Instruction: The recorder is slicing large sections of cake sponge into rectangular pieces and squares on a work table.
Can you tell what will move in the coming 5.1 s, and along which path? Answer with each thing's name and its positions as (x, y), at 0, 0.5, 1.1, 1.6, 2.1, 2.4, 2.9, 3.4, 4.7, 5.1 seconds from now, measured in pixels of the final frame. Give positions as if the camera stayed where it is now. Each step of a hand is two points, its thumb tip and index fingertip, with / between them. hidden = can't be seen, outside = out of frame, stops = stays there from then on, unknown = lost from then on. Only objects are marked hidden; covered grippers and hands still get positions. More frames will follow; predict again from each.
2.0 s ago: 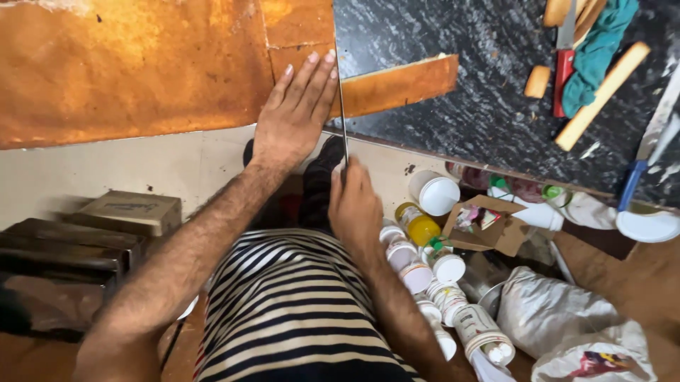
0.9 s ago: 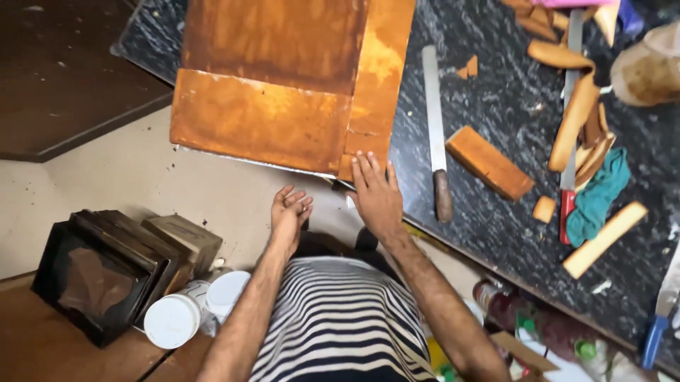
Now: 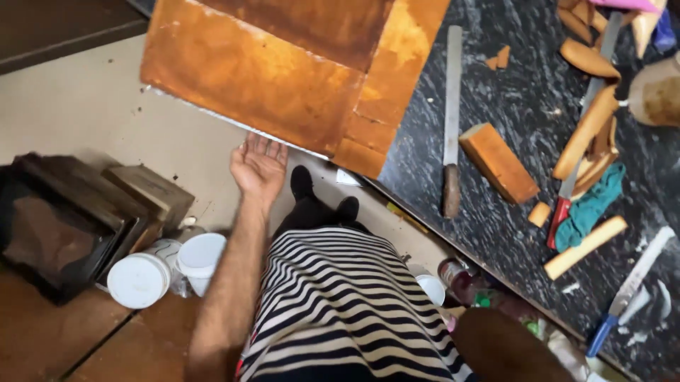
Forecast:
large sponge cake slab on a foil board: (297, 53) (287, 48) (283, 39) stops
small square sponge cake piece: (359, 158) (359, 158) (293, 145) (291, 173) (274, 211) (332, 232) (431, 225) (625, 332) (608, 342) (643, 347)
small narrow sponge cake piece: (369, 133) (369, 133) (369, 133) (369, 133) (325, 147) (424, 201) (391, 189) stops
palette knife with a blue handle: (631, 289) (631, 289) (631, 289) (631, 289) (631, 289) (631, 289) (668, 319) outside outside outside
left hand: (240, 142)/(259, 129) (223, 137)/(254, 120) (310, 159)/(301, 146) (289, 173)/(280, 169) (273, 218)/(269, 200) (332, 241)/(332, 218) (419, 225)/(425, 205) (618, 323)/(613, 306) (598, 333)/(589, 314) (643, 325)/(635, 320)
right hand: (494, 284)/(552, 230) (487, 257)/(527, 217) (321, 157)/(321, 149) (325, 159)/(324, 153) (336, 162)/(345, 170) (421, 214)/(416, 214) (620, 351)/(640, 359) outside outside outside

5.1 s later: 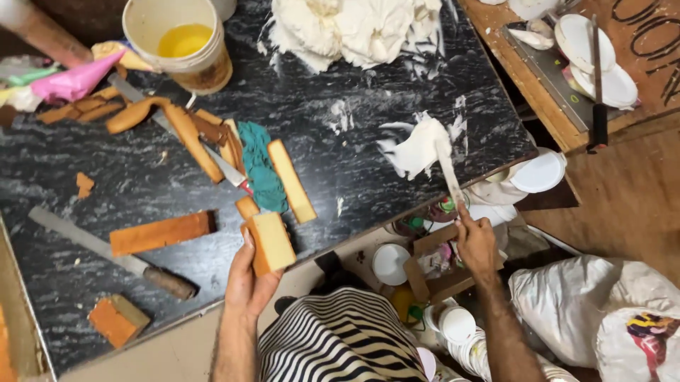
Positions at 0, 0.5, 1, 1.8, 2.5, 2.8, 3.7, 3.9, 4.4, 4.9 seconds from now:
small square sponge cake piece: (270, 243) (244, 255) (218, 297) outside outside outside outside outside outside outside
palette knife with a blue handle: (450, 180) (282, 262) (237, 297) outside outside outside outside outside outside outside
left hand: (246, 237)/(267, 221) (202, 264)/(224, 244) (169, 314)/(189, 289) outside outside outside outside outside outside outside
right hand: (454, 224)/(457, 209) (342, 285)/(330, 266) (308, 294)/(286, 282) outside outside outside outside outside outside outside

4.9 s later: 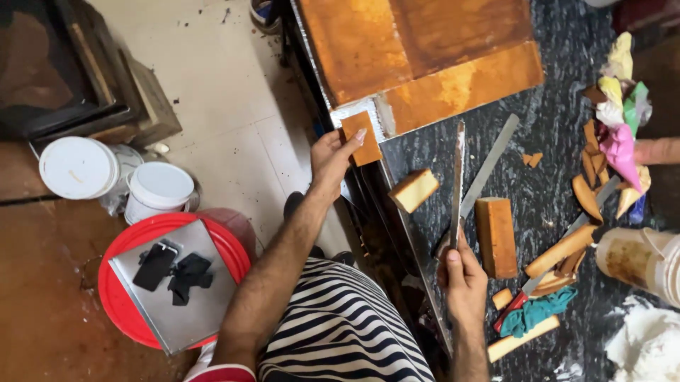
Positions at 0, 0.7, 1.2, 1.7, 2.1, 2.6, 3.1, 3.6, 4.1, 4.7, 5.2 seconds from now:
small square sponge cake piece: (361, 138) (369, 97) (381, 78) stops
small narrow sponge cake piece: (413, 190) (413, 190) (413, 190) (481, 126) (534, 166) (598, 286) (603, 331) (623, 322) (644, 335) (528, 284) (288, 246)
palette knife with a blue handle: (457, 207) (463, 201) (476, 206) (541, 227) (570, 297) outside outside (563, 337) (602, 345) (561, 331) (433, 211)
left hand: (362, 134)/(358, 130) (381, 90)/(364, 103) (411, 112)/(385, 79) (456, 139)/(447, 100) (503, 171)/(495, 145) (561, 275)/(563, 258) (569, 293)/(566, 285) (588, 276)/(591, 284) (614, 286)/(603, 300) (507, 259)/(494, 230) (289, 232)/(302, 224)
right hand: (450, 252)/(455, 229) (457, 240)/(460, 221) (467, 250)/(470, 232) (527, 259)/(519, 243) (552, 323)/(533, 312) outside outside outside/(563, 370) outside/(598, 376) outside/(567, 364) (459, 245)/(440, 222)

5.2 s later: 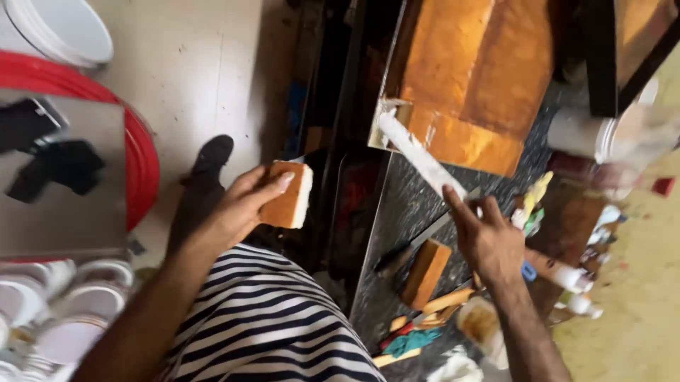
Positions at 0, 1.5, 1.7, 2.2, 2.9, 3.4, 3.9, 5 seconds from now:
small narrow sponge cake piece: (286, 194) (233, 171) (242, 177) (243, 226) (260, 196) (251, 174) (228, 177) (314, 21)
palette knife with a blue handle: (441, 178) (411, 176) (385, 161) (450, 232) (409, 230) (333, 207) (336, 141) (408, 152)
left hand: (283, 178)/(293, 171) (215, 149)/(245, 155) (221, 156)/(249, 163) (230, 208)/(253, 213) (251, 197)/(262, 172) (250, 182)/(253, 144) (220, 175)/(226, 160) (319, 15)/(299, 16)
right hand: (459, 216)/(447, 191) (424, 200)/(412, 178) (404, 183)/(380, 162) (463, 245)/(433, 222) (441, 275)/(428, 247) (371, 251)/(358, 220) (335, 179)/(339, 154) (386, 192)/(394, 175)

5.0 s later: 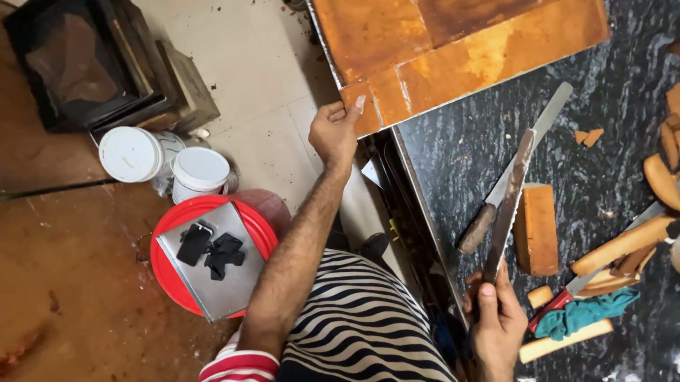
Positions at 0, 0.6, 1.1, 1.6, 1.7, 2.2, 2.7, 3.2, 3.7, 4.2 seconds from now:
small narrow sponge cake piece: (360, 108) (371, 95) stops
long knife with a wooden handle: (515, 170) (515, 170) (515, 170) (515, 170) (515, 170) (515, 170) (515, 170) (515, 170) (515, 170) (492, 168)
palette knife with a blue handle: (505, 228) (496, 218) (510, 235) outside outside outside outside outside hidden hidden
long pale strip of sponge cake: (565, 340) (565, 340) (565, 340) (565, 340) (565, 340) (565, 340) (570, 307) (592, 335) (550, 317) (550, 317)
left hand: (363, 102)/(346, 107) (409, 134)/(354, 95) (416, 130)/(354, 75) (442, 133)/(411, 64) (449, 128)/(417, 58) (527, 230)/(544, 192) (564, 316)/(596, 302) (546, 315)/(541, 293) (468, 217)/(465, 209) (403, 138)/(355, 97)
right hand: (485, 285)/(492, 258) (480, 275)/(489, 248) (492, 286)/(502, 259) outside outside (558, 366)/(594, 374) (577, 309)/(617, 322) (618, 343)/(623, 339) (534, 285)/(552, 284) (450, 232)/(463, 214)

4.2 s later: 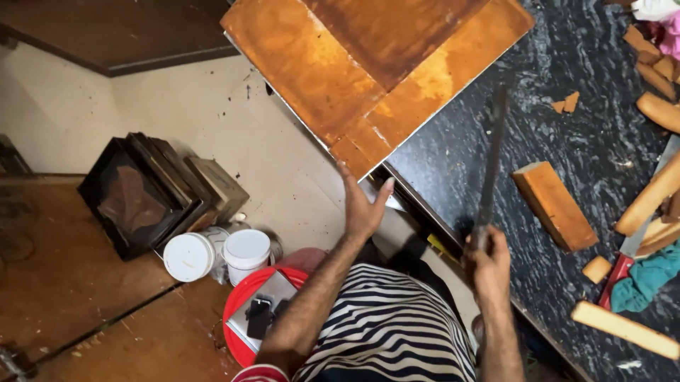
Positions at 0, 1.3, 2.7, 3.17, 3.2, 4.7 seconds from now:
large sponge cake slab on a foil board: (372, 58) (372, 58) (372, 58) (372, 58) (372, 58) (334, 74)
long knife with a wooden handle: (490, 175) (606, 213) (617, 215) (601, 201) (602, 200) (547, 174)
left hand: (389, 182)/(340, 161) (430, 65)/(399, 23) outside (254, 174)/(259, 172) (254, 175)/(260, 174) (225, 162)/(229, 112)
right hand: (471, 248)/(478, 226) (542, 276)/(553, 266) (556, 277)/(580, 265) (543, 262)/(574, 255) (547, 261)/(575, 255) (432, 157)/(463, 129)

